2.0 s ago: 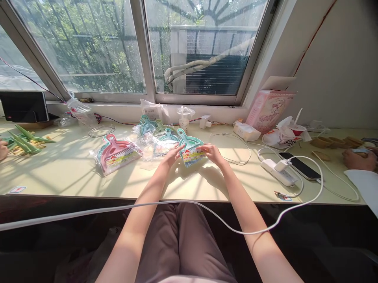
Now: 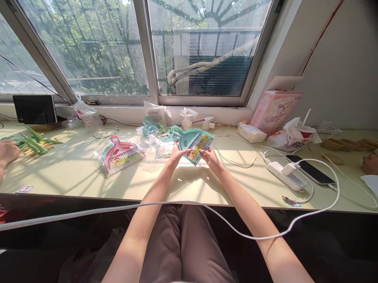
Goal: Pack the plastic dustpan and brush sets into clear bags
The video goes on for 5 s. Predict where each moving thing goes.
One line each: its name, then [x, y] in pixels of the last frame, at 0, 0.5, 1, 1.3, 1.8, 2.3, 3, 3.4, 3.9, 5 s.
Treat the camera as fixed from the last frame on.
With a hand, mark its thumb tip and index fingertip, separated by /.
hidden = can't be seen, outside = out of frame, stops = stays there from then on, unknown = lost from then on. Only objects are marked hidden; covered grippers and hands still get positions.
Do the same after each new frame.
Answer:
teal dustpan and brush set: [194, 144] [203, 140] [201, 148] [199, 149] [197, 149] [195, 142] [199, 139] stops
clear plastic bag: [156, 151] [161, 150] [166, 149] [166, 142] [185, 141] [189, 137] [196, 132] [198, 133] [197, 135] [198, 138]
right hand: [197, 149]/[199, 147] [207, 146]/[209, 141] [208, 152]/[208, 148] [206, 153]/[206, 149] [200, 152]/[201, 149] [200, 148]/[201, 146] stops

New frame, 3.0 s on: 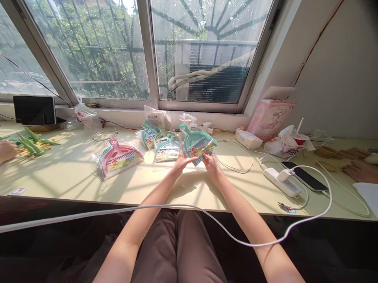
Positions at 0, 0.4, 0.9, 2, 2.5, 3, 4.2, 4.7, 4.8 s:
clear plastic bag: [194, 137] [196, 138] [196, 140] [197, 143] [198, 142] stops
left hand: [199, 157]/[193, 144] [192, 151]/[197, 148] [194, 152]/[194, 151] [196, 154]/[193, 149] [196, 155]/[194, 151] [199, 156]/[195, 152] [201, 158]/[196, 149] stops

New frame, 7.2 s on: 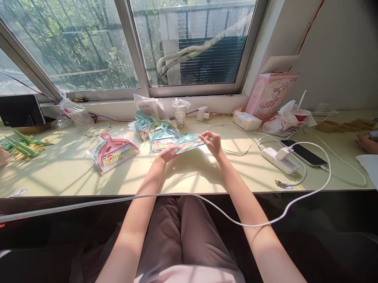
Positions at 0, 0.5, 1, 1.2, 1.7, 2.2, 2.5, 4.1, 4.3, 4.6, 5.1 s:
teal dustpan and brush set: [189, 142] [190, 138] [193, 130] [188, 130] [122, 164] [112, 149] [112, 152] [114, 148] stops
clear plastic bag: [189, 142] [190, 138] [193, 130] [188, 130] [122, 164] [112, 149] [112, 152] [114, 148] stops
teal dustpan: [164, 138] [164, 138] [164, 138] [164, 138] [164, 138] [164, 138] [164, 138] [173, 128] [176, 131] [173, 129] [182, 136]
small teal brush: [164, 139] [164, 139] [164, 139] [164, 139] [164, 139] [164, 139] [164, 139] [174, 129] [176, 131] [173, 129] [182, 137]
colorful label card: [162, 145] [162, 145] [162, 145] [162, 145] [162, 145] [162, 145] [162, 145] [174, 139] [177, 140] [176, 138] [188, 144]
right hand: [197, 134]/[200, 139] [197, 138]/[199, 133] [203, 132]/[203, 129] [200, 134]/[201, 129] [194, 136]/[187, 141] [192, 140]/[189, 143] [189, 143]/[188, 145] [190, 142]/[188, 138] [190, 144]/[189, 141] [187, 146]/[184, 147] [189, 140]/[193, 139]

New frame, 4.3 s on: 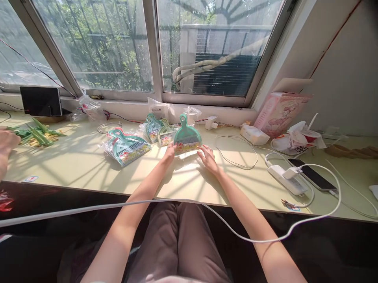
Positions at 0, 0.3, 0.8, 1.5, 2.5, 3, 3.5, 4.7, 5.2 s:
teal dustpan: [187, 137] [184, 135] [193, 143] [194, 144] [196, 155] [183, 138] hidden [198, 158] [198, 161]
small teal brush: [187, 138] [185, 135] [193, 144] [195, 144] [196, 156] [214, 148] [222, 163] [198, 158] [198, 160]
colorful label card: [188, 146] [187, 145] [197, 152] [200, 154] [255, 160] stops
right hand: [198, 151]/[196, 148] [194, 153]/[192, 153] [198, 148]/[201, 147] [201, 148]/[203, 148] [199, 147]/[199, 146] [213, 140]/[212, 144] [223, 154]/[225, 156] [206, 146]/[206, 147] [202, 148]/[201, 147]

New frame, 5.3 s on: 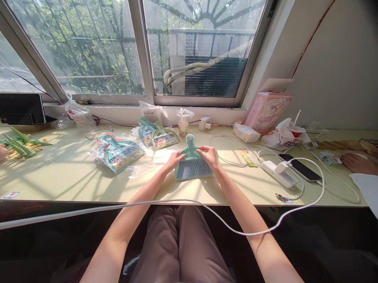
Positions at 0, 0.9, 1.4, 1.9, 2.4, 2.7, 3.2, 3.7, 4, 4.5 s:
teal dustpan: [193, 163] [191, 159] [188, 154] [182, 149] [182, 149] [181, 149] [180, 146] [186, 146] stops
small teal brush: [193, 163] [191, 159] [189, 155] [183, 150] [182, 150] [181, 149] [180, 145] [186, 145] stops
colorful label card: [247, 158] [247, 158] [247, 158] [240, 153] [181, 150] [184, 151] [184, 150] [190, 152] stops
left hand: [189, 154]/[189, 156] [185, 153]/[187, 151] [181, 149]/[180, 151] [174, 149]/[175, 145] [175, 144]/[178, 146] [178, 150]/[177, 146] [177, 151]/[173, 140] unknown
right hand: [197, 149]/[196, 149] [185, 143]/[189, 145] [224, 145]/[227, 142] [240, 148]/[238, 149] [189, 151]/[186, 153] [194, 151]/[187, 153] [195, 146]/[197, 143] [190, 152]/[191, 151] [195, 149]/[198, 148] [195, 150]/[196, 149]

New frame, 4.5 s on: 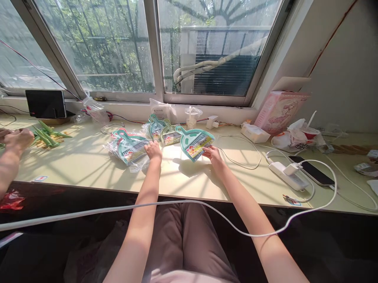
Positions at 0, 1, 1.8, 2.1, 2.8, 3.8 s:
teal dustpan: [195, 142] [191, 150] [193, 143] [191, 143] [188, 146] [193, 141]
small teal brush: [195, 141] [189, 148] [193, 142] [191, 142] [188, 145] [193, 139]
clear plastic bag: [142, 158] [173, 136] [182, 128] [183, 126] [180, 127] [192, 136]
left hand: [160, 145]/[161, 144] [179, 144]/[183, 145] [184, 141]/[179, 131] [171, 133]/[172, 130] [170, 134]/[172, 130] [189, 146]/[190, 140]
right hand: [201, 147]/[203, 146] [195, 152]/[196, 150] [196, 148]/[198, 147] [198, 148]/[199, 146] [196, 149]/[198, 148] [199, 148]/[201, 146]

